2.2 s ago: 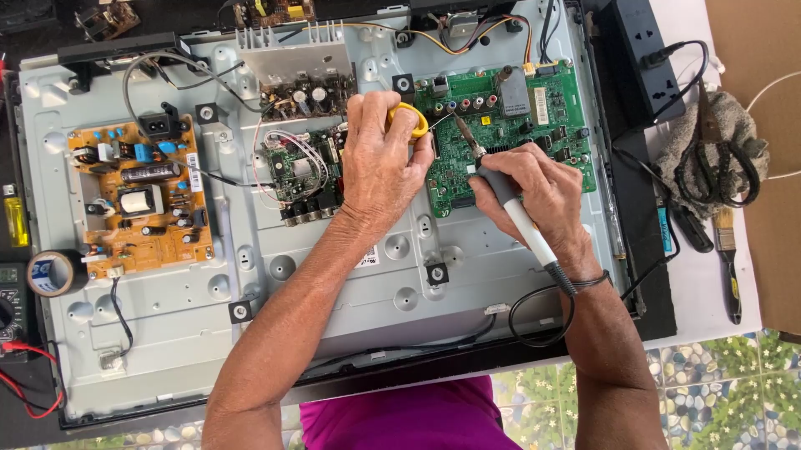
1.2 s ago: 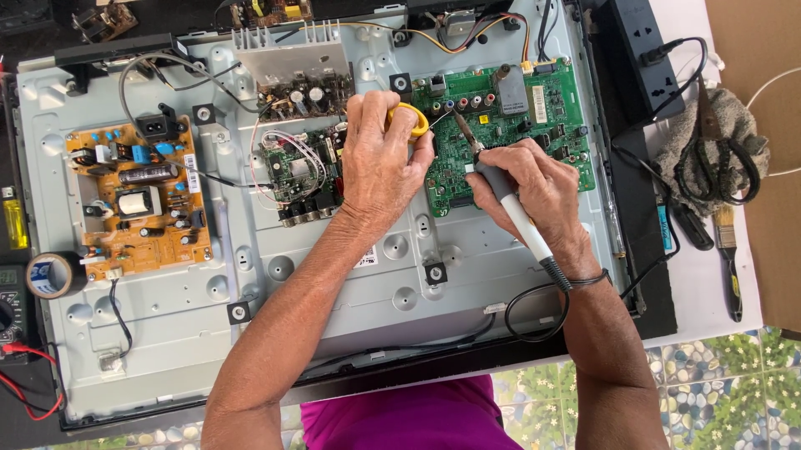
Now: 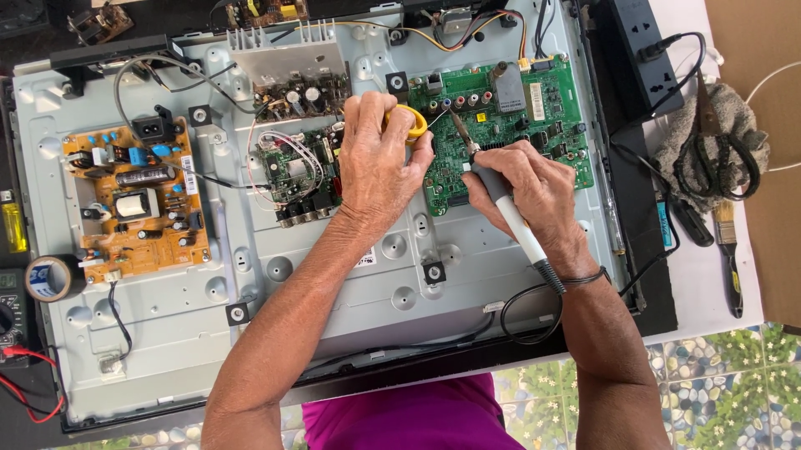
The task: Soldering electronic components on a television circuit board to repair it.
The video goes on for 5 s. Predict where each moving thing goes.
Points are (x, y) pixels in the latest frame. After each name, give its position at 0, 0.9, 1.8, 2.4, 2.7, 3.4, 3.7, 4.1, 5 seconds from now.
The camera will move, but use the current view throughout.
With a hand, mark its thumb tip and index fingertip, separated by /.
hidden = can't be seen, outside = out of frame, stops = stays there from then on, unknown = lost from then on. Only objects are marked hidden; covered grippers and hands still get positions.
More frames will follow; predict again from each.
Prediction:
left hand: (423, 125)/(406, 132) (424, 128)/(407, 135) (428, 130)/(409, 136) (426, 130)/(407, 136) (428, 131)/(409, 137) (418, 131)/(403, 135) (416, 127)/(401, 132) (415, 130)/(401, 134) (397, 133)/(392, 128)

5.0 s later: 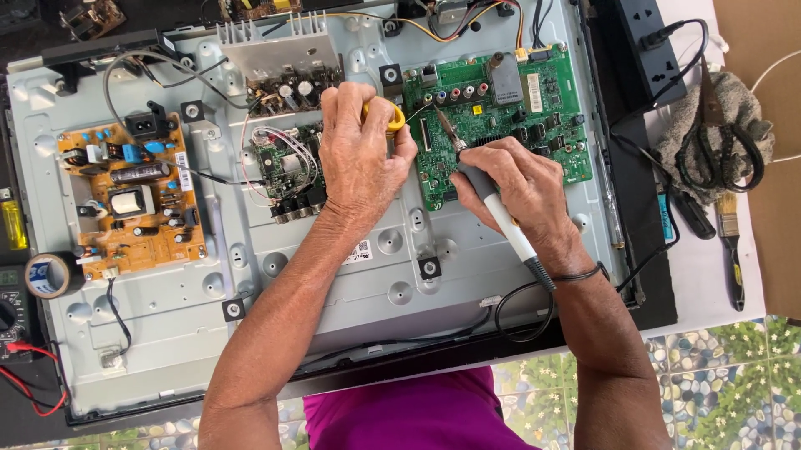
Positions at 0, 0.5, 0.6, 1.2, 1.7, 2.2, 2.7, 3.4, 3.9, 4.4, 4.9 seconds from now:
white and gray soldering iron: (493, 202) (492, 203) (492, 203) (491, 201) (492, 201) (493, 201) (491, 202) (528, 200) (536, 194) (577, 170) (678, 108)
yellow spool of solder wire: (389, 116) (384, 116) (384, 116) (384, 114) (386, 115) (399, 124) (405, 130) (397, 127) (395, 125) (403, 126) (449, 105)
left hand: (390, 127)/(384, 122) (386, 126)/(377, 124) (387, 126)/(377, 124) (388, 122)/(378, 120) (384, 125)/(381, 121) (399, 144)/(391, 133) (411, 134)/(397, 134) (404, 130)/(392, 131) (410, 135)/(387, 134) (422, 136)/(401, 135) (455, 118)/(442, 109)
right hand: (452, 175)/(463, 156) (450, 178)/(460, 156) (450, 178)/(460, 156) (450, 179)/(460, 154) (451, 174)/(463, 156) (450, 171)/(462, 154) (451, 168)/(455, 151) (484, 188)/(479, 159) (492, 154)/(504, 130) (522, 136)/(550, 104) (622, 93)/(614, 78)

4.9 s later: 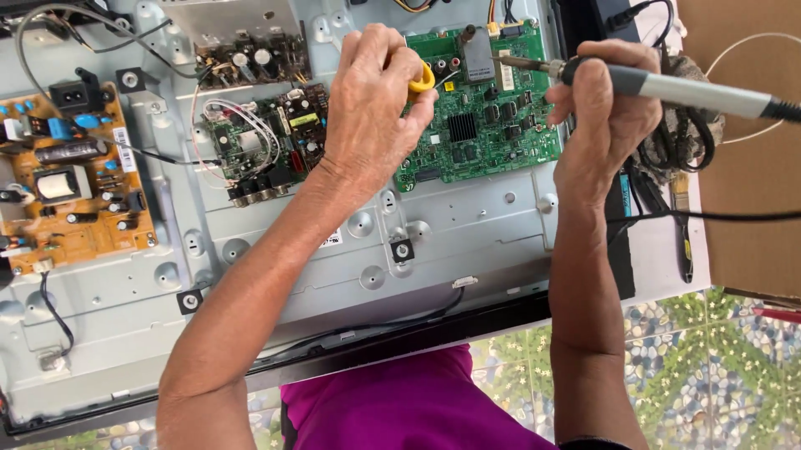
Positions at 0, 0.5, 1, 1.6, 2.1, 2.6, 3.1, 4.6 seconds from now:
white and gray soldering iron: (648, 85) (680, 48) (692, 50) (673, 39) outside (636, 10) (625, 18) (596, 26)
yellow spool of solder wire: (422, 77) (445, 70) (459, 37) outside outside (445, 17) (436, 25) (429, 48)
left hand: (428, 92)/(415, 80) (447, 81)/(442, 66) (460, 45)/(457, 23) outside (428, 5)/outside (444, 27)/outside (428, 32)/(440, 5) (421, 50)/(428, 20)
right hand: (596, 68)/(588, 53) (634, 32)/(621, 27) (652, 31)/(633, 30) (629, 20)/(617, 19) outside outside/(571, 5) (574, 9)/(563, 15) (545, 22)/(538, 31)

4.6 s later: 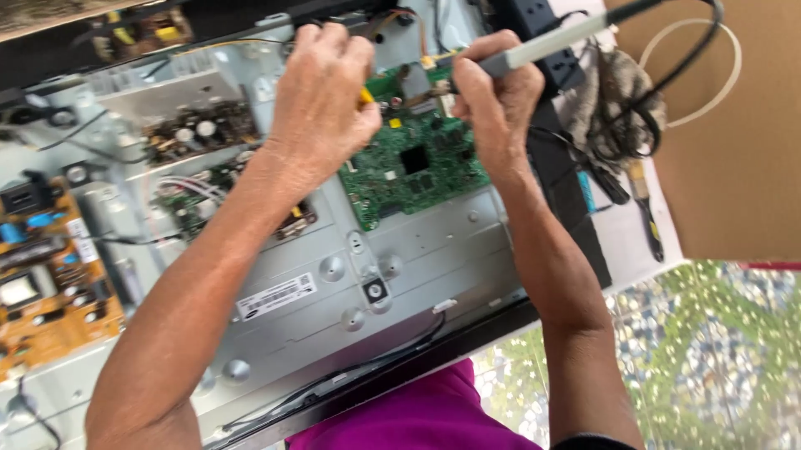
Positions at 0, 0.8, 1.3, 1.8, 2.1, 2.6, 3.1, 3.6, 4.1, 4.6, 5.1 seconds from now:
white and gray soldering iron: (513, 59) (511, 48) (510, 44) (533, 53) (520, 75) (500, 87) (510, 86) (502, 103) (488, 109) stops
yellow spool of solder wire: (365, 96) (364, 102) (374, 113) (383, 137) (386, 142) (387, 138) (404, 133) (396, 135) (394, 140) hidden hidden
left hand: (359, 99)/(358, 73) (361, 106)/(359, 87) (371, 112)/(369, 102) (384, 140)/(377, 127) (381, 151)/(377, 123) (380, 155)/(377, 111) (390, 142)/(402, 110) (377, 138)/(394, 97) (369, 134)/(390, 95) (377, 126)/(392, 94) (377, 128)/(391, 94)
right hand: (465, 62)/(462, 69) (468, 59)/(462, 56) (465, 68)/(459, 56) (489, 50)/(478, 58) (472, 78)/(469, 84) (453, 90)/(458, 100) (464, 88)/(468, 94) (458, 97)/(458, 103) (443, 105)/(445, 106) stops

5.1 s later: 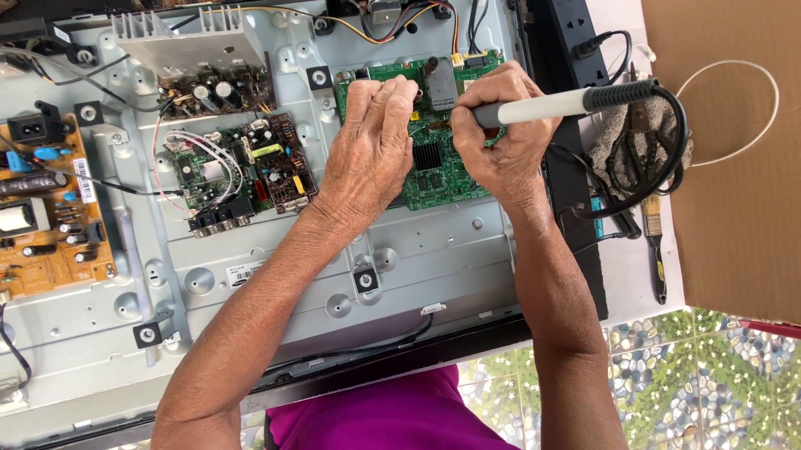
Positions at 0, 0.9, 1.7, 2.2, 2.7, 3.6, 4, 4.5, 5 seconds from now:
white and gray soldering iron: (504, 114) (506, 113) (502, 114) (501, 115) (501, 113) (498, 117) (499, 117) (535, 107) (527, 103)
left hand: (392, 115)/(411, 82) (389, 112)/(411, 87) (384, 116)/(410, 88) (389, 110)/(410, 89) (387, 113)/(409, 88) (387, 107)/(409, 91) (388, 108)/(407, 90) (382, 130)/(419, 96) (414, 103)/(433, 87)
right hand: (460, 102)/(462, 104) (461, 101)/(463, 103) (458, 102)/(461, 104) (458, 102)/(460, 104) (459, 101)/(459, 105) (458, 102)/(458, 104) (459, 103)/(458, 104) (492, 90)/(494, 99) (484, 93)/(488, 100)

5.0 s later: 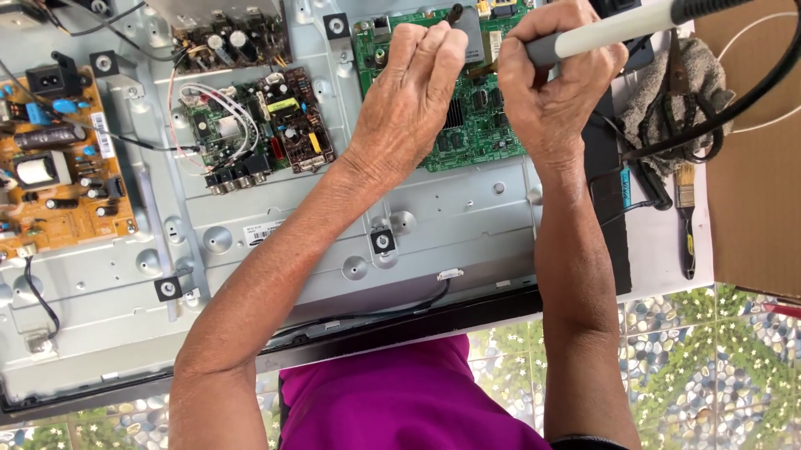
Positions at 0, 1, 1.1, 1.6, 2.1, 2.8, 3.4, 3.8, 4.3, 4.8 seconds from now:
white and gray soldering iron: (561, 46) (551, 48) (547, 48) (550, 48) (548, 48) (544, 41) (548, 35) (544, 37) stops
left hand: (436, 50)/(457, 31) (444, 47)/(460, 32) (448, 47)/(460, 33) (446, 49)/(460, 34) (443, 52)/(461, 36) (437, 57)/(459, 44) (432, 70)/(440, 83) (436, 72)/(436, 84) (436, 73)/(435, 83) (436, 90)/(436, 79)
right hand: (513, 36)/(517, 45) (508, 33)/(508, 44) (506, 35)/(508, 45) (506, 33)/(506, 43) (506, 32)/(508, 44) (500, 27)/(506, 39) (499, 29)/(505, 35) (498, 28)/(503, 34) (496, 30)/(501, 36) (492, 31)/(502, 36)

